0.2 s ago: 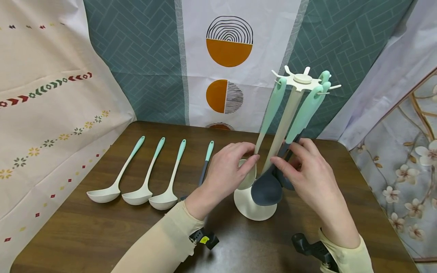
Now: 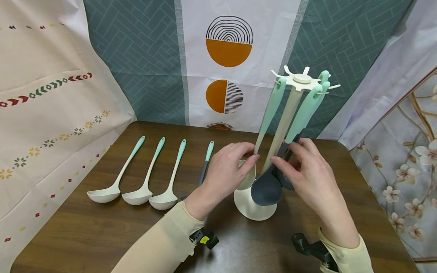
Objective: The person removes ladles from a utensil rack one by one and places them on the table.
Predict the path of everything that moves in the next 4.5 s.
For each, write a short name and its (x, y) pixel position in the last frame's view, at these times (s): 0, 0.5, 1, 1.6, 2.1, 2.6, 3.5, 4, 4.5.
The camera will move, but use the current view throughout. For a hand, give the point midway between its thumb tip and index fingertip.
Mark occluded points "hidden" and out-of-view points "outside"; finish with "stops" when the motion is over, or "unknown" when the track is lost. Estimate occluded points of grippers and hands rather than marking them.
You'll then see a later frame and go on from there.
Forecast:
white ladle with mint handle: (259, 140) (255, 137) (245, 137) (235, 147) (232, 154) (230, 163) (226, 172) (224, 175) (224, 176)
left hand: (255, 156) (252, 154) (243, 153) (233, 157) (230, 162) (228, 170) (223, 180) stops

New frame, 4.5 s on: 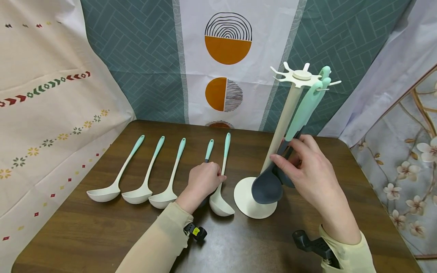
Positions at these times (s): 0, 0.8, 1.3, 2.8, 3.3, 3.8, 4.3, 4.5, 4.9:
white ladle with mint handle: (223, 174) (217, 178) (214, 179) (223, 156) stops
left hand: (220, 181) (216, 184) (215, 184) (220, 169) (233, 160) (258, 164) (277, 173) stops
right hand: (274, 153) (274, 153) (275, 154) (275, 153) (275, 158) (283, 157) (294, 152) (290, 150) (281, 151)

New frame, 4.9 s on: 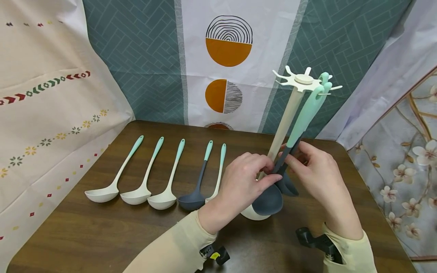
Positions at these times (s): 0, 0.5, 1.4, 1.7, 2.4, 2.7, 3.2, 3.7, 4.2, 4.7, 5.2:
dark gray ladle with mint handle: (287, 151) (285, 151) (281, 151) (280, 150) (280, 152) (282, 153) (265, 145) (226, 137) (200, 144) (198, 151) (217, 159)
left hand: (276, 176) (274, 175) (268, 175) (266, 175) (264, 176) (266, 177) (254, 170) (224, 157) (198, 154) (196, 158) (213, 166)
right hand: (281, 153) (283, 156) (284, 158) (284, 159) (284, 159) (283, 158) (278, 154) (278, 155) (278, 155) (271, 155) (272, 155)

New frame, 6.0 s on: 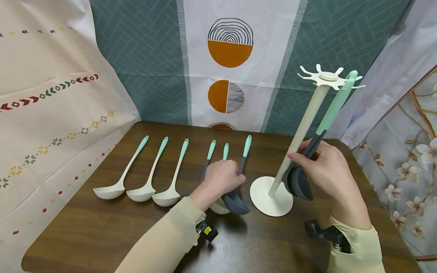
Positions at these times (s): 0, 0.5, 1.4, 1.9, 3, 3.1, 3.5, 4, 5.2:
dark gray ladle with mint handle: (315, 143) (321, 143) (335, 142) (338, 145) (340, 145) (340, 145) (340, 145) (338, 144) (332, 141)
white utensil rack: (299, 138) (307, 137) (319, 137) stops
left hand: (234, 180) (235, 180) (236, 183) (236, 184) (237, 179) (237, 178) (241, 172) (244, 171) (259, 155)
right hand: (291, 153) (298, 152) (311, 150) (312, 153) (313, 151) (314, 151) (314, 151) (316, 154) (303, 152)

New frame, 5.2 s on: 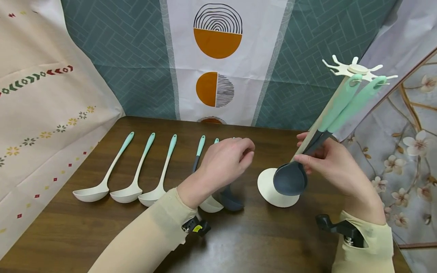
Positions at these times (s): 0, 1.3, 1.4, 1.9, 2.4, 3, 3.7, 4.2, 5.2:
dark gray ladle with mint handle: (324, 137) (311, 137) (312, 137) (311, 139) (287, 132) (254, 113) (226, 112) (193, 118) (133, 131)
white utensil rack: (311, 134) (320, 139) (321, 139) (321, 140) (320, 135) (319, 135) (317, 135) stops
left hand: (249, 153) (295, 157) (295, 156) (297, 157) (283, 153) (248, 142) (221, 139) (188, 142) (126, 147)
right hand: (294, 148) (304, 153) (304, 153) (304, 153) (303, 151) (305, 152) (301, 147) stops

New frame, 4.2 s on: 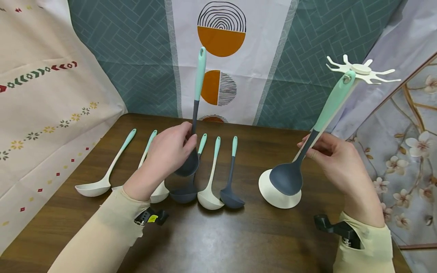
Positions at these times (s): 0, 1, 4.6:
dark gray ladle with mint handle: (195, 115) (136, 127) (96, 158)
left hand: (190, 139) (128, 143) (85, 161)

